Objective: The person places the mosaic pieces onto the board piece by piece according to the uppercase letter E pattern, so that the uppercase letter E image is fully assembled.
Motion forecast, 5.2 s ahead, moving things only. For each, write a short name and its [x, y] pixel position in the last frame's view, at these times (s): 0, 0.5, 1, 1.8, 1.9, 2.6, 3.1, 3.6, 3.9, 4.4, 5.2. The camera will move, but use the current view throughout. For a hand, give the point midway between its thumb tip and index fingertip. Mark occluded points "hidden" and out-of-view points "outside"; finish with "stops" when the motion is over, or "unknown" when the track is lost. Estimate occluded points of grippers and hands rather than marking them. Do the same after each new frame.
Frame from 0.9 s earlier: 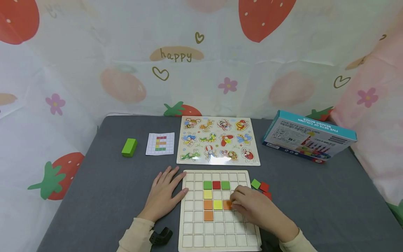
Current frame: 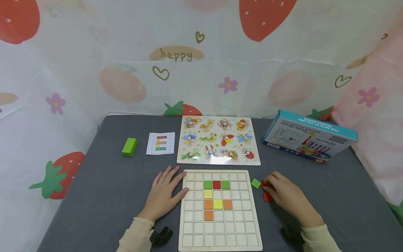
red square mosaic tile: [264, 185] [264, 184] [237, 205] [211, 229] stops
green square mosaic tile: [256, 183] [256, 183] [256, 183] [256, 183] [256, 183] [256, 183] [256, 183] [255, 183] [255, 183] [255, 183] [242, 194]
right hand: [256, 184] [257, 184] [234, 205] [208, 226] [207, 226] [206, 225] [221, 210] [248, 184] [249, 183] [249, 183] [238, 195]

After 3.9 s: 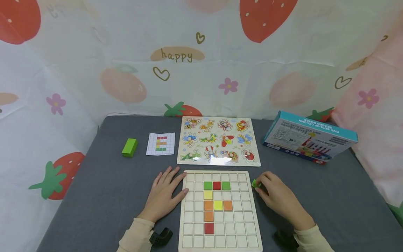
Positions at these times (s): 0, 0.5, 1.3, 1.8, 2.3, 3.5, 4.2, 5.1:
green square mosaic tile: [255, 184] [255, 184] [242, 195] [223, 219] [219, 227] stops
red square mosaic tile: [268, 198] [268, 198] [268, 198] [268, 198] [268, 198] hidden [268, 199] [235, 223]
right hand: [249, 184] [249, 184] [238, 196] [221, 218] [216, 225] [251, 192] [258, 197] [233, 221]

